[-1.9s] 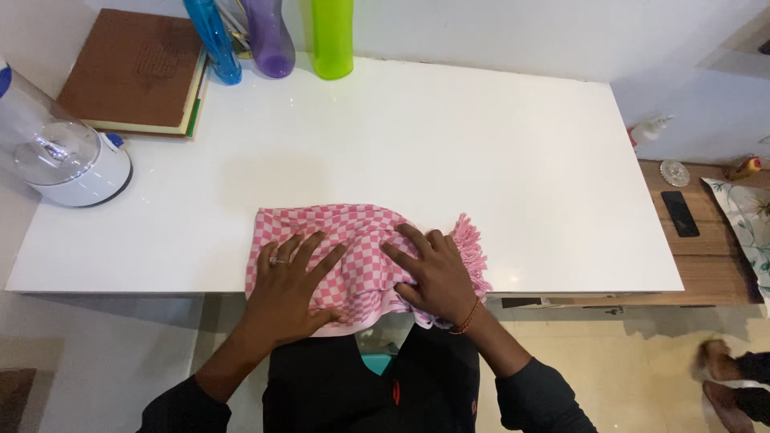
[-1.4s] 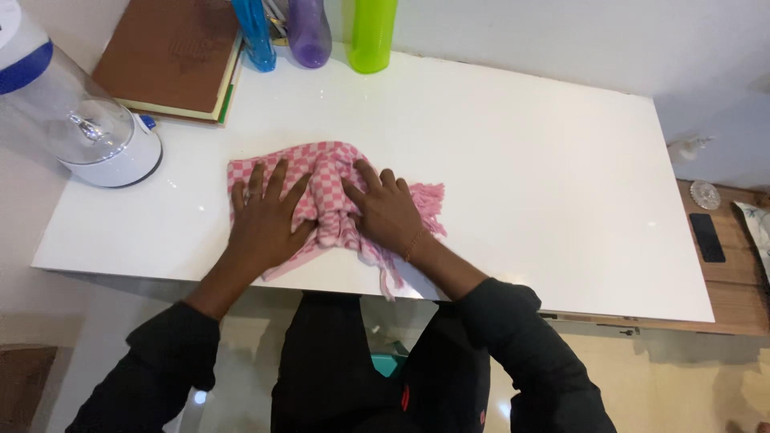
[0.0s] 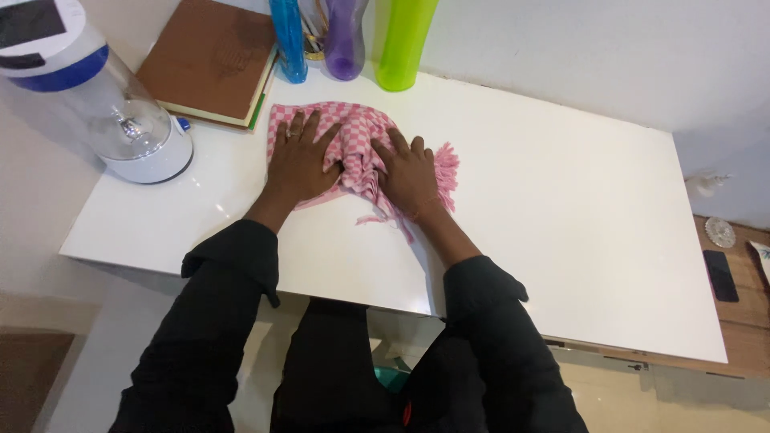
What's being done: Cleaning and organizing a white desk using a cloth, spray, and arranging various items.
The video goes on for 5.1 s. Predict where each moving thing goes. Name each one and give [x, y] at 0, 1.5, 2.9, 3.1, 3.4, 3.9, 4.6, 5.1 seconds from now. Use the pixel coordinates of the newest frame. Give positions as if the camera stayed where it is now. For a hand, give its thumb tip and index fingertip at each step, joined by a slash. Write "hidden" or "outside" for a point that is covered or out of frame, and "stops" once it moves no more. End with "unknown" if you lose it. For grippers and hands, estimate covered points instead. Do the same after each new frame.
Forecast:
pink checkered cloth: [357, 156] [283, 215] [406, 276] [469, 278] [562, 299] [681, 334] [721, 325] [639, 318]
left hand: [337, 167]/[337, 121] [258, 231]/[242, 191] unknown
right hand: [378, 175]/[373, 141] [316, 251]/[301, 216] [409, 311]/[406, 277] [490, 324]/[494, 290] [589, 343]/[602, 310] [722, 374]/[738, 348] [742, 365]/outside [651, 354]/[688, 324]

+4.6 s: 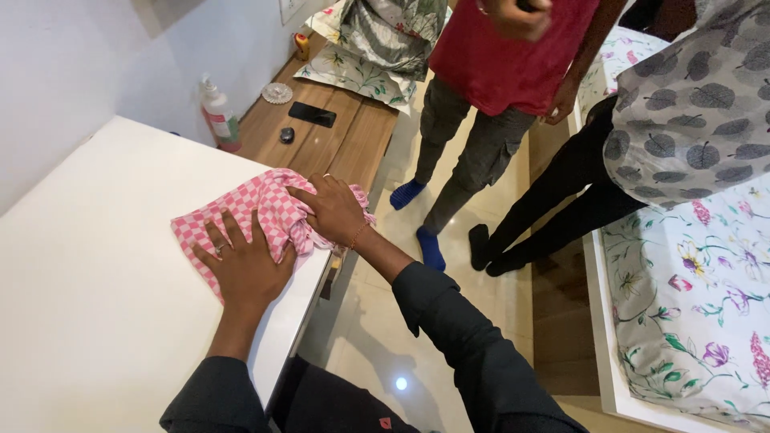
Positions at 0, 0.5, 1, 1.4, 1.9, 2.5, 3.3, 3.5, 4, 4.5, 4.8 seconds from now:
pink checkered cloth: [267, 216] [231, 304] [214, 262] [165, 215] [140, 174] [138, 167] [152, 227] [150, 265] [138, 386] outside outside
left hand: [293, 245]/[250, 210] [260, 336]/[211, 300] [245, 278]/[185, 249] [195, 225]/[131, 207] [168, 185]/[110, 173] [167, 183]/[108, 170] [171, 252]/[120, 229] [165, 297]/[114, 271] [166, 424]/[106, 395] outside outside
right hand: [306, 211]/[287, 189] [270, 301]/[242, 266] [246, 250]/[216, 225] [200, 193]/[167, 175] [154, 147]/[133, 134] [164, 144]/[128, 129] [185, 208]/[163, 188] [184, 250]/[160, 228] [192, 370]/[152, 350] outside outside

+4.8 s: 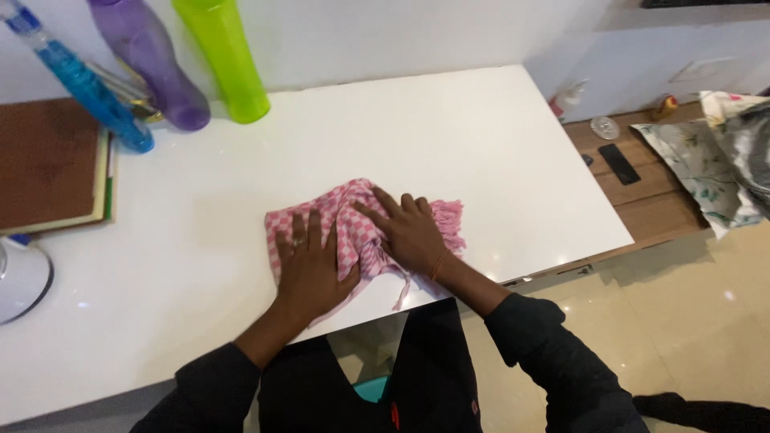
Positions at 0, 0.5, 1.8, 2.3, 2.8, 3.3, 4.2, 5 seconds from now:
pink checkered cloth: [354, 237] [345, 183] [336, 92] [340, 112] [299, 155] [222, 182] [183, 289] [327, 163]
left hand: [358, 266]/[334, 218] [346, 206]/[322, 162] [348, 111]/[315, 70] [343, 133]/[319, 91] [297, 174]/[279, 125] [217, 196]/[179, 156] [179, 318]/[132, 281] [328, 192]/[305, 143]
right hand: [377, 235]/[353, 204] [367, 185]/[344, 148] [361, 90]/[341, 60] [361, 110]/[349, 82] [332, 168]/[311, 133] [255, 193]/[228, 165] [224, 289]/[183, 261] [356, 165]/[346, 122]

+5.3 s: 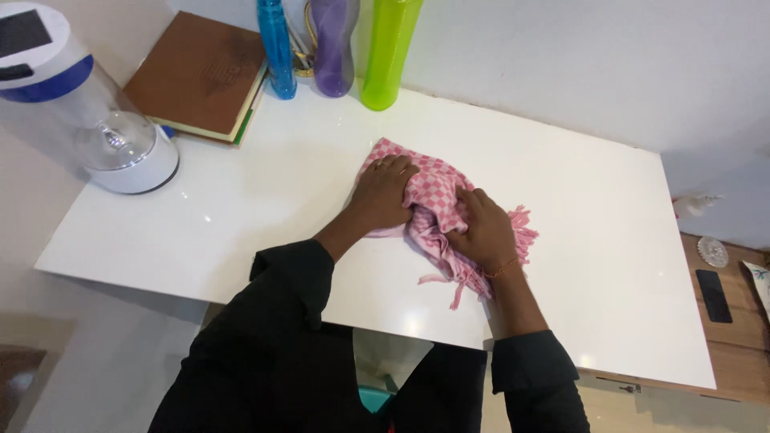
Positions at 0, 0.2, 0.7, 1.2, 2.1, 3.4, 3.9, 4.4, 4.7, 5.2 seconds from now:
pink checkered cloth: [437, 207] [426, 223] [397, 224] [381, 219] stops
green water bottle: [390, 46] [390, 46] [390, 46] [390, 46] [527, 86] [655, 140] [659, 130] stops
purple water bottle: [333, 41] [333, 41] [333, 41] [333, 41] [333, 41] [333, 41] [333, 41] [339, 27] [387, 37] [609, 125]
left hand: [411, 210]/[418, 171] [394, 205]/[399, 178] [379, 211]/[387, 167] [396, 177]/[383, 168] [398, 177]/[388, 178] [488, 248]/[500, 222] [407, 165]/[409, 137] [393, 159]/[379, 139] [388, 160]/[383, 131] [382, 159]/[386, 144]
right hand: [448, 230]/[457, 190] [440, 247]/[442, 194] [417, 222]/[405, 185] [389, 99]/[421, 81] [484, 119]/[525, 104] [597, 168]/[639, 182] [490, 125]/[504, 126] [315, 76]/[357, 58] [366, 84]/[398, 62] [562, 147]/[603, 149]

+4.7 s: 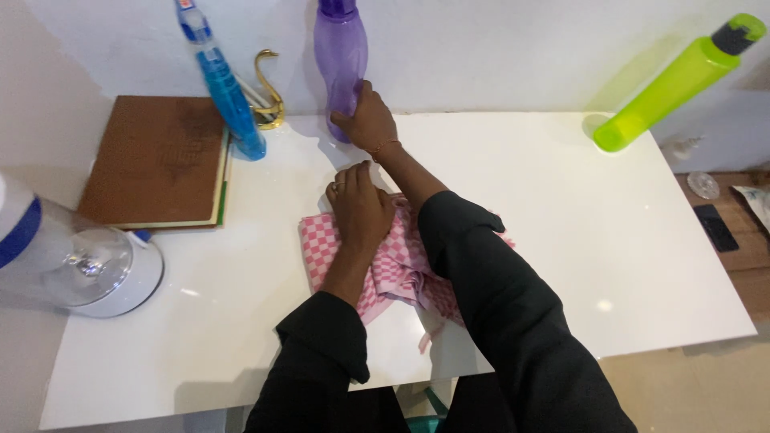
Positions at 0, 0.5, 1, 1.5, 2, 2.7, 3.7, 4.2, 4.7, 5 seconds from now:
purple water bottle: [342, 63] [592, 93] [597, 89] [586, 88] stops
blue spray bottle: [225, 90] [225, 90] [225, 90] [225, 90] [225, 90] [315, 95] [551, 82] [538, 91] [537, 95] [544, 95]
left hand: [378, 192]/[365, 164] [371, 192]/[371, 174] [388, 188]/[391, 176] [385, 186]/[382, 163] [375, 197]/[359, 190] [370, 187]/[358, 189] [343, 182]/[341, 186] [354, 193]/[353, 192] [329, 192]/[336, 191] [323, 191]/[327, 190]
right hand: [331, 116]/[358, 83] [547, 126]/[589, 117] [548, 132]/[584, 133] [520, 112]/[539, 106] [208, 132]/[228, 85] [312, 121]/[335, 101] [504, 121]/[527, 119] [499, 130]/[522, 128] [501, 136]/[529, 123] [505, 131]/[528, 122]

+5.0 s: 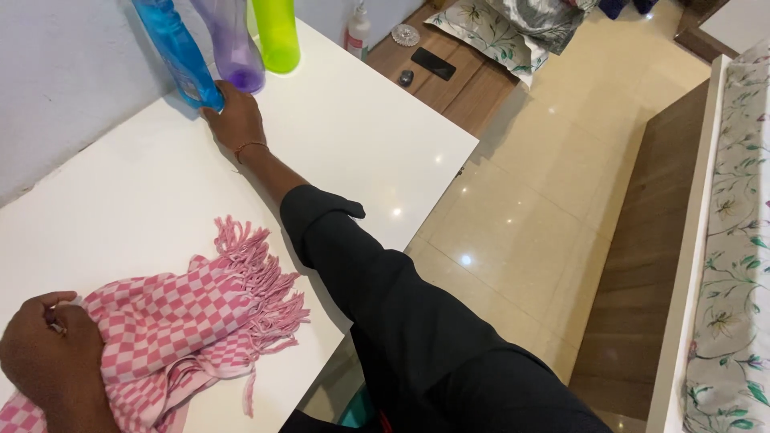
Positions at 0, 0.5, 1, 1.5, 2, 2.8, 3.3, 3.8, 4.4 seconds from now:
golden swan pen holder: outside outside outside outside outside [105, 209] [157, 169] [155, 135] [141, 130]
left hand: [58, 327]/[66, 319] [64, 306]/[62, 301] [63, 308]/[63, 318] [28, 316]/[9, 333] [26, 324]/[6, 333] [37, 324]/[13, 334] [34, 330]/[19, 335] [46, 323]/[27, 331] [49, 328]/[34, 336]
right hand: [199, 108]/[212, 83] [188, 150]/[208, 105] outside outside outside [122, 206]/[111, 185] [170, 169]/[164, 146] [160, 135]/[169, 120] [148, 135]/[157, 114]

